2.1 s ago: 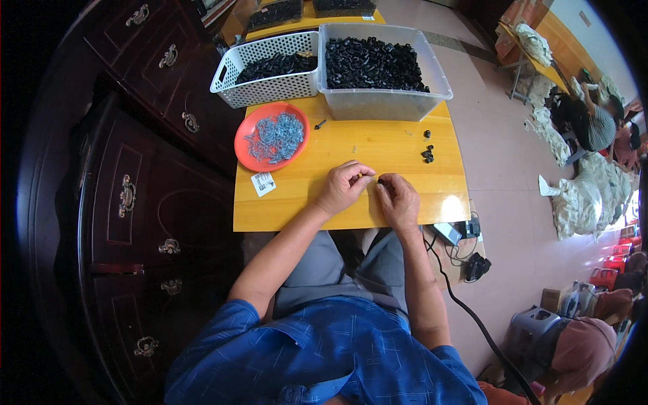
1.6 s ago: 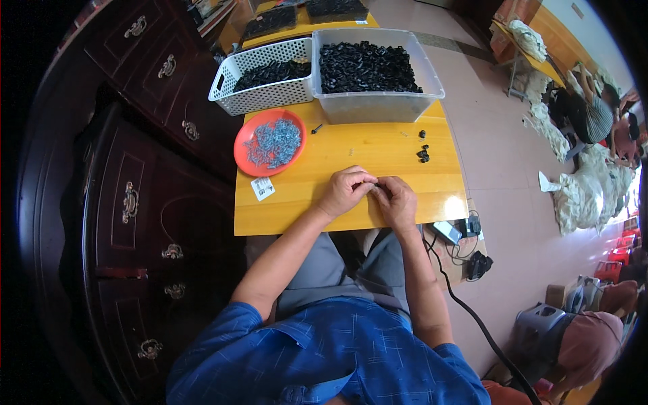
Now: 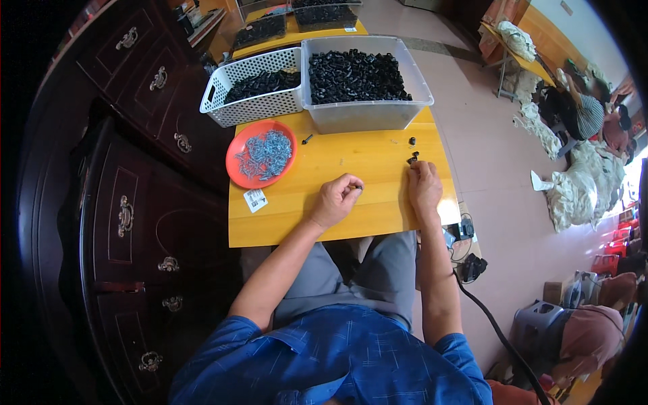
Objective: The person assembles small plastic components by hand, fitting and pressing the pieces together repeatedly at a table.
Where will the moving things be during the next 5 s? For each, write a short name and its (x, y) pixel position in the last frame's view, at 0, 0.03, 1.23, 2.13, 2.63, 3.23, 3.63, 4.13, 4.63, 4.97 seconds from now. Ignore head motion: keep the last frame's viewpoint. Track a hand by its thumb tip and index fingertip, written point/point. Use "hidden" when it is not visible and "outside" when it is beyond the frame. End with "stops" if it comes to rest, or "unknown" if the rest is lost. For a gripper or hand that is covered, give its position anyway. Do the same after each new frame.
black plastic clip piece: hidden hidden (365, 183) (361, 189) (360, 190) hidden hidden hidden (362, 194) (363, 197)
left hand: (358, 191)/(358, 187) (358, 190)/(358, 186) (349, 184)/(355, 178) (353, 189)/(356, 185) (355, 190)/(357, 187) (357, 188)/(361, 185) (356, 187)/(357, 178) (357, 191)/(360, 184) (361, 202)/(364, 188) (362, 206)/(363, 192)
right hand: (414, 171)/(417, 167) (414, 171)/(416, 168) (368, 185)/(366, 180) (367, 189)/(367, 187) (365, 190)/(367, 190) (364, 188)/(365, 188) (361, 191)/(361, 195) (359, 192)/(363, 188) (367, 192)/(368, 188) (371, 190)/(367, 190)

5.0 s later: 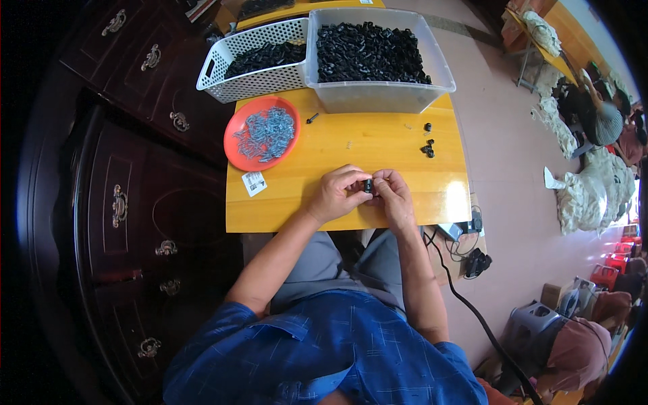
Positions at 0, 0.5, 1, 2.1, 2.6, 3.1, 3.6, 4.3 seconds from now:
left hand: (368, 195)/(370, 180) (367, 197)/(368, 182) (369, 194)/(370, 184) (367, 179)/(368, 177) (364, 180)/(364, 176) (363, 181)/(363, 177) (362, 181)/(362, 175) (348, 145)/(347, 141)
right hand: (378, 178)/(375, 177) (374, 182)/(372, 180) (373, 186)/(375, 179) (344, 91)/(342, 87) (432, 121)/(437, 117) (423, 121)/(428, 121) (422, 120)/(427, 118) (385, 181)/(386, 174)

